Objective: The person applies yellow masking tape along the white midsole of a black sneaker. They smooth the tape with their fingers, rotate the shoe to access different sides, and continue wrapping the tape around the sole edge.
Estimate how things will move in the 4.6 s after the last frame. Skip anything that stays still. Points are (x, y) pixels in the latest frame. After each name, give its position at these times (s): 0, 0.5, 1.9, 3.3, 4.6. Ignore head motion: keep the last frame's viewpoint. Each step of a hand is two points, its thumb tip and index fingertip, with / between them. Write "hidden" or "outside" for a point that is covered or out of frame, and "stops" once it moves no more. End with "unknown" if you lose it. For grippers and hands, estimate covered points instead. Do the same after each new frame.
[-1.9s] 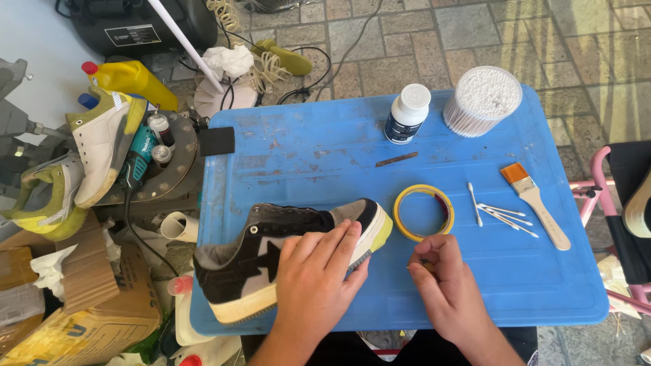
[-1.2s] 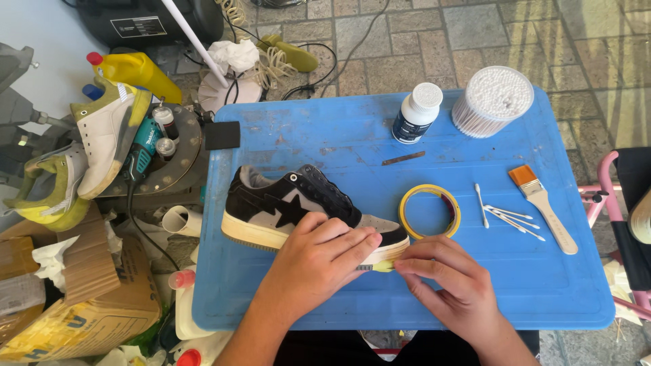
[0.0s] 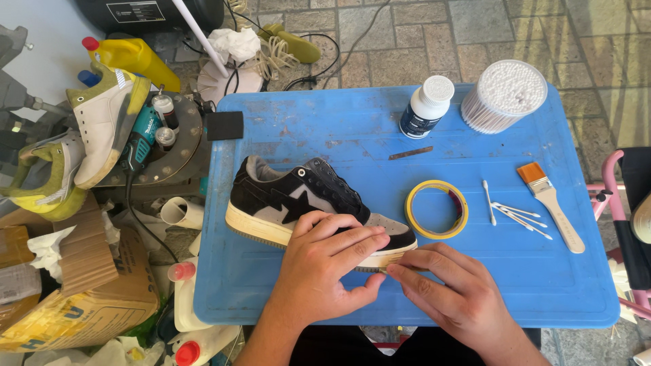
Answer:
small yellow craft knife: (392, 269) (400, 269) (393, 271) (396, 273) (405, 274)

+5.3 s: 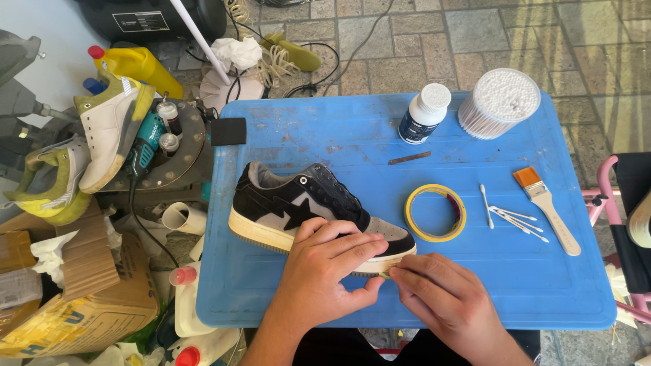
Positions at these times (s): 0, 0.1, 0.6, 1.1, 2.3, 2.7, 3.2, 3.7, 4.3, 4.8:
small yellow craft knife: (391, 274) (392, 276) (399, 276) (399, 276) (447, 263) (456, 274) (468, 290) (480, 306) stops
left hand: (378, 281)/(384, 244) (378, 280)/(383, 244) (378, 281)/(384, 245) (377, 279)/(384, 244) (373, 270)/(384, 242) (369, 269)/(385, 241) (381, 280)/(385, 238) (389, 274)/(384, 235) (383, 273)/(387, 235) (380, 275)/(385, 237)
right hand: (396, 288)/(394, 267) (398, 285)/(396, 269) (394, 289)/(393, 270) (394, 291)/(391, 272) (427, 261)/(426, 246) (390, 270)/(408, 257) (434, 281)/(450, 287) (418, 299)/(429, 273) (396, 280)/(401, 266) (397, 278)/(408, 264)

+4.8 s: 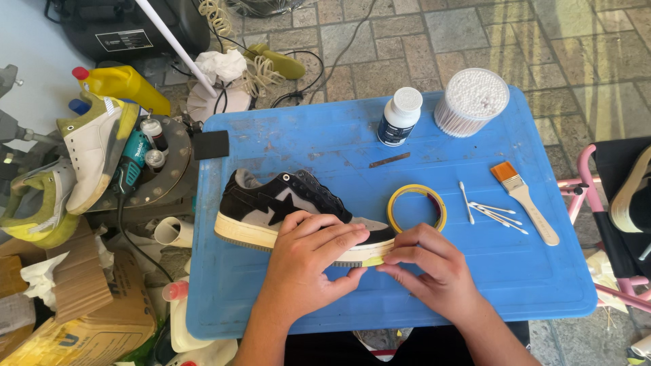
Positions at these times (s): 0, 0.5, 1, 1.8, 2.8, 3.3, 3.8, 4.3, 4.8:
black and grey star sneaker: (299, 220) (299, 221) (304, 226) (295, 242) (299, 261) (310, 272) (314, 282) stops
left hand: (363, 271)/(365, 233) (357, 282)/(358, 239) (355, 286)/(351, 242) (346, 275)/(335, 265) (294, 295)/(253, 249) (313, 300)/(310, 303) (331, 329)/(318, 310) (329, 292)/(321, 277) (325, 290)/(320, 277)
right hand: (380, 273)/(389, 258) (389, 268)/(391, 256) (375, 281)/(390, 263) (397, 312)/(394, 240) (421, 268)/(393, 231) (431, 260)/(399, 241) (417, 264)/(395, 251) (392, 258)/(399, 269) (409, 257)/(400, 251)

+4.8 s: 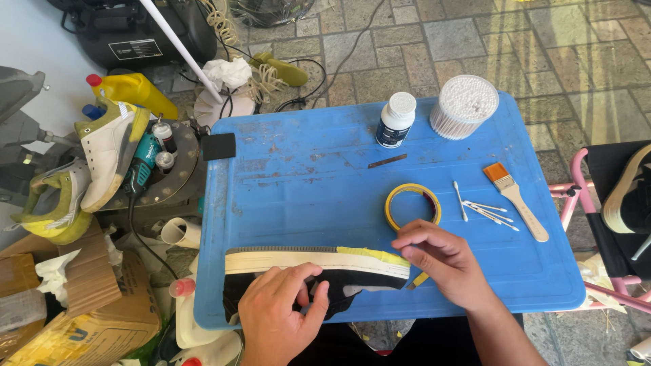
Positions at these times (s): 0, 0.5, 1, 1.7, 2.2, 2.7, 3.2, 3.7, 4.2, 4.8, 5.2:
black and grey star sneaker: (312, 280) (313, 280) (312, 277) (311, 277) (311, 276) (311, 276) (309, 277) (311, 273) (314, 253) (296, 238) (307, 240)
left hand: (323, 282)/(317, 270) (325, 284)/(318, 271) (324, 281)/(317, 268) (322, 280)/(315, 267) (322, 277)/(313, 269) (322, 278)/(313, 269) (323, 279)/(314, 271) (330, 320)/(323, 267) (286, 320)/(275, 248) (221, 257)/(199, 211) (242, 250)/(234, 223)
right hand: (404, 252)/(395, 246) (396, 260)/(386, 255) (424, 264)/(407, 251) (411, 267)/(404, 254) (408, 267)/(404, 255) (390, 262)/(402, 256) (390, 264)/(408, 259) (389, 250)/(403, 247) (406, 217)/(393, 206) (408, 226)/(392, 210) (408, 225)/(395, 213)

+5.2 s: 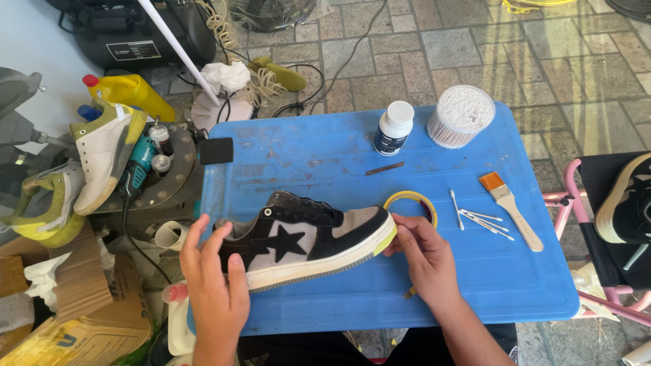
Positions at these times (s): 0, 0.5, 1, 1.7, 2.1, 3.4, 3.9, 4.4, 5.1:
black and grey star sneaker: (300, 244) (301, 241) (299, 238) (295, 241) (297, 243) (332, 292) (361, 308) (346, 310) (355, 300)
left hand: (235, 254)/(227, 226) (322, 268)/(311, 224) (321, 271)/(312, 223) (321, 270)/(307, 217) (322, 271)/(306, 216) (350, 320)/(330, 300) outside/(375, 338) (306, 338)/(280, 265) (313, 312)/(282, 249)
right hand: (401, 230)/(389, 218) (393, 247)/(392, 240) (376, 263)/(376, 252) (374, 256)/(378, 250) (373, 254)/(383, 241) (385, 275)/(365, 259) (452, 278)/(443, 240) (448, 302)/(436, 278) (479, 268)/(482, 253)

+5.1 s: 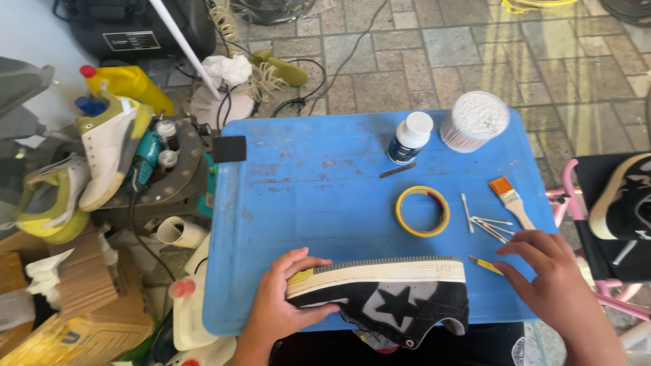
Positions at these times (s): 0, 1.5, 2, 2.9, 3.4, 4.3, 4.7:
black and grey star sneaker: (381, 297) (398, 299) (398, 299) (398, 299) (398, 299) (378, 292) (333, 233)
yellow masking tape roll: (422, 211) (398, 215) (422, 223) (417, 231) (417, 228) (384, 177) (379, 170)
small yellow craft knife: (487, 265) (533, 247) (526, 245) (513, 240) (507, 243) (507, 285) (437, 228)
left hand: (337, 308)/(307, 247) (429, 245)/(417, 206) (426, 253)/(423, 208) (423, 253)/(424, 216) (425, 253)/(422, 215) (388, 205)/(386, 186) (370, 202)/(369, 188)
right hand: (497, 266)/(501, 251) (477, 244)/(478, 232) (492, 270)/(497, 263) (443, 248)/(442, 241) (434, 250)/(442, 246) (458, 325)/(443, 255) (393, 259)/(394, 202)

